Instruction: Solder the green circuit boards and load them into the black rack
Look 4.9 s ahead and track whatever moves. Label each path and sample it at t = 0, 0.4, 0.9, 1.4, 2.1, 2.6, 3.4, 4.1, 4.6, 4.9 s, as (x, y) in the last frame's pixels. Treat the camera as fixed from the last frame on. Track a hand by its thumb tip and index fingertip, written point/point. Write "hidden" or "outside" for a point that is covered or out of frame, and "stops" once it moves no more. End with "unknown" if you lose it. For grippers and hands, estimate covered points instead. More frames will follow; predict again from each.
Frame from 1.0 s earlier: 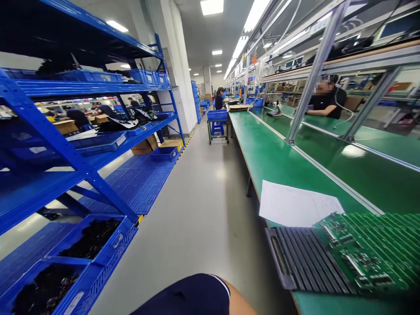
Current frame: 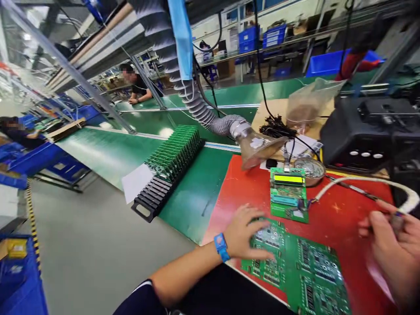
test probe with white wrapped cable: hidden (380, 219) (378, 218) (377, 219) (379, 219) (377, 219) (415, 300) (360, 253) (352, 257) (352, 257)
fume extractor funnel on grey hose: (257, 147) (257, 147) (257, 147) (257, 147) (240, 155) (238, 156) (241, 159) stops
green circuit board panel: (266, 252) (266, 248) (266, 248) (266, 248) (266, 248) (266, 248) (272, 255) (269, 254) (269, 255) (271, 259)
left hand: (270, 252)/(268, 219) (273, 164)/(270, 164) (273, 164)/(270, 162) (259, 174)/(256, 169) (223, 166)/(218, 168) (226, 165)/(212, 155) outside/(294, 261) outside/(306, 284) outside/(307, 284) outside/(306, 283)

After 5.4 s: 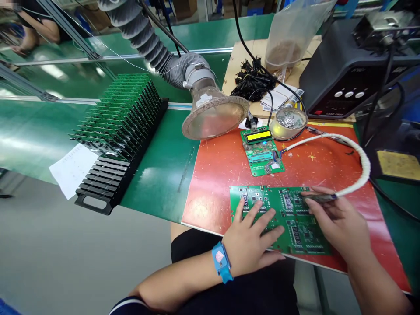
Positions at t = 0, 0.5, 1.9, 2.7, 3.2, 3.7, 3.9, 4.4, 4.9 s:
green programmer board with yellow LCD: (262, 151) (262, 151) (283, 146) (289, 144) stops
left hand: (286, 260)/(283, 229) (257, 206)/(255, 194) (282, 143)/(265, 109) (275, 211)/(270, 189) (276, 205)/(272, 189) (274, 205)/(271, 191) stops

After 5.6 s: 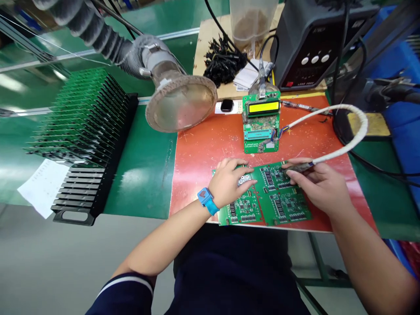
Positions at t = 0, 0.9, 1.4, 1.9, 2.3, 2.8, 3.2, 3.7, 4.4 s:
test probe with white wrapped cable: (302, 167) (312, 176) (313, 177) (309, 176) (306, 175) stops
right hand: (288, 173)/(290, 166) (291, 180)/(296, 173) (292, 180)/(296, 174) unknown

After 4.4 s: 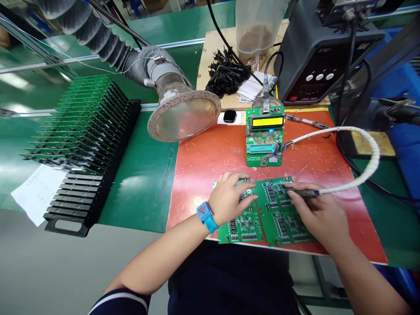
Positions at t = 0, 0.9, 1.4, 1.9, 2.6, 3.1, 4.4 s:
test probe with white wrapped cable: (307, 192) (334, 222) (331, 229) (323, 230) (321, 231) (321, 230) (318, 229)
left hand: (257, 197)/(255, 186) (257, 197)/(255, 186) (257, 197)/(255, 186) (257, 197)/(255, 186) (257, 197)/(255, 186) (257, 197)/(254, 186) (281, 255)/(289, 224)
right hand: (292, 192)/(291, 189) (312, 218)/(313, 210) (308, 229)/(307, 218) (304, 228)/(303, 218) stops

